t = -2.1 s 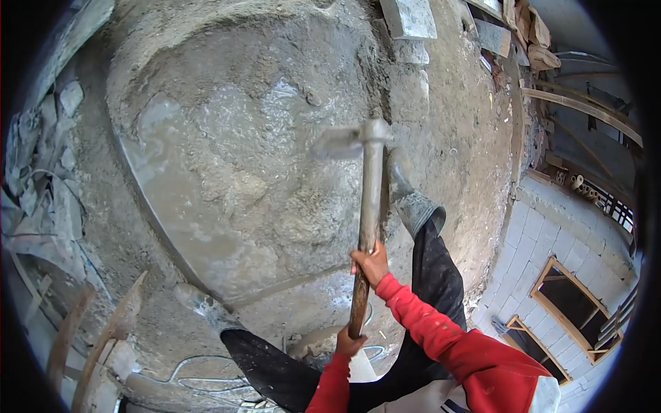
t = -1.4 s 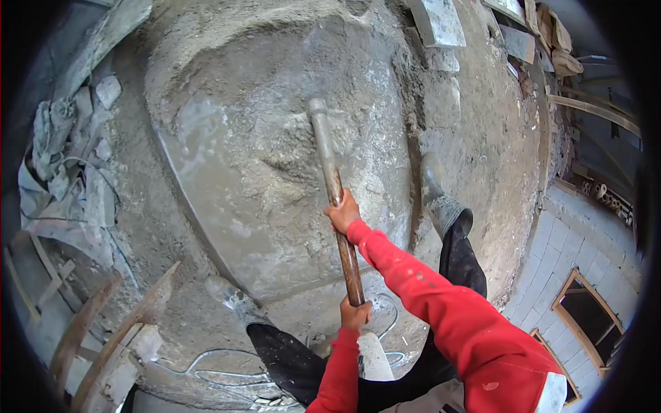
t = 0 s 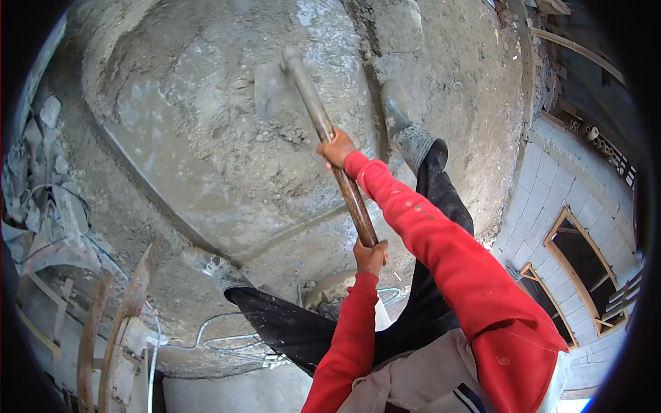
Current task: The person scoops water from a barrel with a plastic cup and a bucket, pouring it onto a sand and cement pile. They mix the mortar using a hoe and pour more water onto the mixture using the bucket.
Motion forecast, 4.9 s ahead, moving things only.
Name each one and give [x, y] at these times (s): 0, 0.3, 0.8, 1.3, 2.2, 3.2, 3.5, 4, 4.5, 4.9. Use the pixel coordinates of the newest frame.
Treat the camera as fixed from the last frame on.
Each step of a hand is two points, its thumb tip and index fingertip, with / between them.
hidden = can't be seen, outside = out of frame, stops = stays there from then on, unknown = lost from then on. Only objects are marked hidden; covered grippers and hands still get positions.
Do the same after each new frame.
wooden-handled hoe: [322, 129] [360, 187] [328, 205] [336, 163] [340, 161] [261, 218] [232, 191] [221, 228] [320, 131] [303, 222]
left hand: [383, 239]/[374, 237] [400, 290]/[392, 286] [380, 309]/[373, 306] [317, 236]/[316, 236] [258, 179]/[249, 184] [309, 315]/[303, 310] [294, 302]/[286, 295] [282, 315]/[275, 310] [341, 265]/[332, 258] [294, 312]/[291, 306]
right hand: [319, 148]/[325, 141] [353, 203]/[359, 195] [325, 230]/[332, 220] [331, 189]/[338, 181] [347, 197]/[347, 186] [262, 226]/[271, 215] [229, 215]/[235, 202] [221, 237]/[228, 226] [303, 146]/[314, 137] [303, 218]/[306, 219]

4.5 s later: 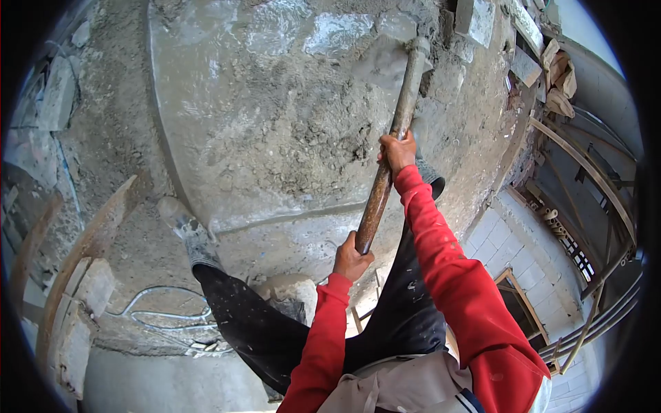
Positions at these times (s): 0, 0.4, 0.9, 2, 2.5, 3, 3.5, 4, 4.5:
wooden-handled hoe: [398, 134] [321, 208] [254, 210] [220, 130] [287, 163] [306, 175] [209, 123] [287, 196] [237, 193]
left hand: [366, 252]/[358, 245] [302, 293]/[297, 287] [206, 310]/[203, 296] [251, 258]/[233, 252] [320, 279]/[306, 276] [331, 278]/[316, 274] [252, 246]/[240, 244] [322, 305]/[309, 302] [288, 286]/[273, 283]
right hand: [378, 139]/[387, 137] [311, 206]/[314, 207] [237, 212]/[242, 211] [213, 140]/[215, 140] [273, 184]/[277, 181] [295, 186]/[299, 184] [203, 137]/[209, 132] [275, 211]/[282, 202] [233, 201]/[236, 198]

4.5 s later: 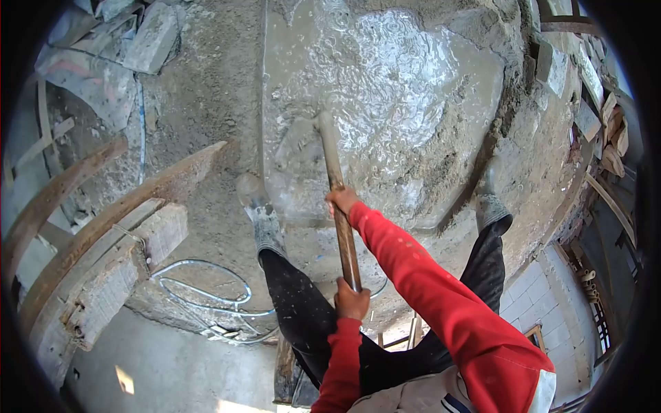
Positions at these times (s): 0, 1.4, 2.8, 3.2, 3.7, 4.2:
wooden-handled hoe: [336, 186] [505, 161] [349, 192] [372, 203] [305, 196] [510, 68]
left hand: [363, 287]/[348, 282] [485, 256]/[480, 250] [311, 286]/[313, 268] [323, 316]/[324, 295] [278, 301]/[272, 289] [433, 203]/[425, 184]
right hand: [327, 193]/[331, 191] [494, 167]/[497, 164] [338, 184]/[341, 186] [356, 199]/[365, 196] [296, 193]/[298, 193] [494, 79]/[492, 83]

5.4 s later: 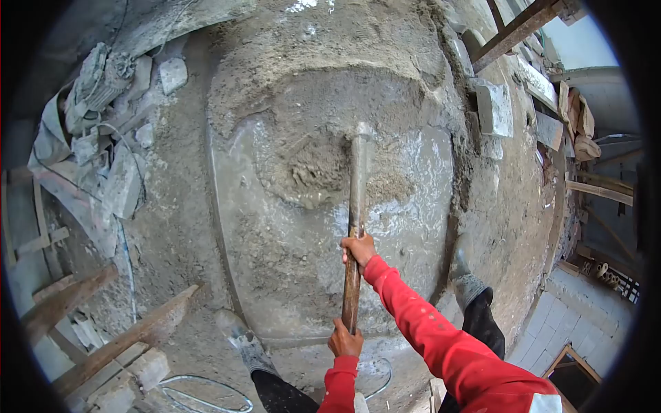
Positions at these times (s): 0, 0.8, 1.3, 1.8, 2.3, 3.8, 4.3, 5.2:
wooden-handled hoe: [356, 217] [315, 193] [291, 215] [355, 218] [383, 170] [462, 200] [399, 227] [453, 259]
left hand: [354, 326]/[339, 317] [304, 306]/[287, 295] [310, 321]/[293, 314] [402, 322]/[387, 319] [407, 283]/[395, 279] [451, 296]/[444, 289] [401, 343]/[387, 340] [448, 359]/[439, 353]
right hand: [342, 236]/[347, 234] [293, 215]/[295, 216] [281, 229]/[286, 228] [349, 233]/[353, 231] [372, 188]/[375, 184] [452, 210]/[453, 214] [388, 259]/[391, 260] [445, 279]/[447, 277]

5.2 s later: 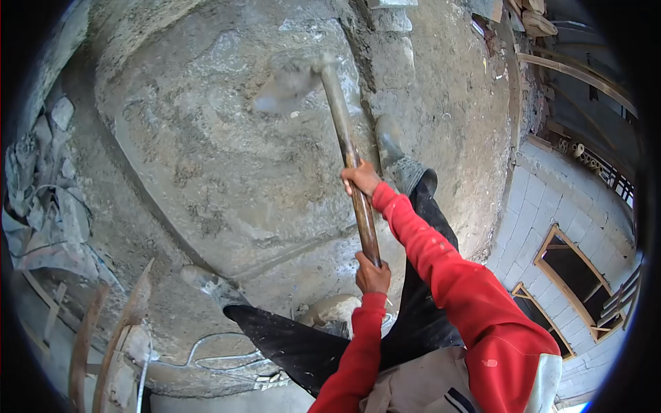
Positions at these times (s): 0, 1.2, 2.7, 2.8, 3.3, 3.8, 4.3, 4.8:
wooden-handled hoe: [348, 150] [339, 247] [312, 203] [304, 212] [254, 167] [335, 230] [327, 219] [343, 239]
left hand: [380, 260]/[367, 255] [367, 333]/[357, 325] [321, 299]/[308, 292] [330, 310]/[315, 306] [296, 264]/[278, 260] [351, 332]/[332, 324] [362, 278]/[359, 280] [379, 272]/[378, 276]
right hand: [342, 174]/[346, 171] [332, 263]/[340, 256] [299, 224]/[302, 224] [294, 239]/[298, 237] [243, 195]/[248, 196] [321, 252]/[328, 250] [490, 133]/[484, 124] [503, 227]/[505, 224]

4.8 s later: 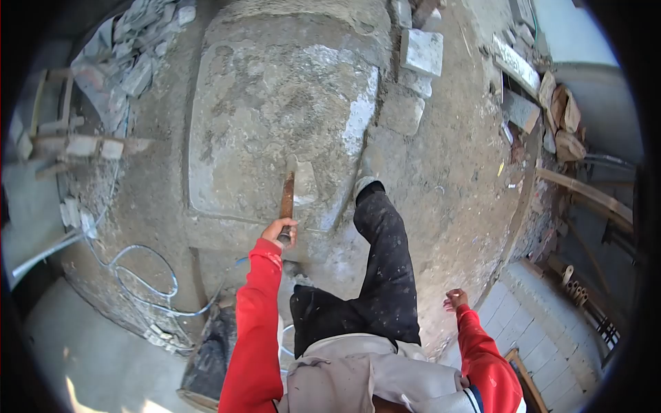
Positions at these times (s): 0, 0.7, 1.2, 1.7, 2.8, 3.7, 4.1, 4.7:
orange plastic bucket with wire handle: hidden [238, 407] [238, 407] outside outside [179, 343] [167, 322] [163, 311]
left hand: [294, 217]/[291, 222] [252, 385]/[252, 379] outside [241, 407]/[240, 404] outside [183, 382]/[186, 386] [167, 354]/[152, 351] [171, 358]/[165, 359]
right hand: [446, 291]/[450, 289] [299, 317]/[298, 306] outside [210, 412]/outside outside [220, 283]/[217, 293] [197, 273]/[205, 262] [219, 236]/[217, 245]

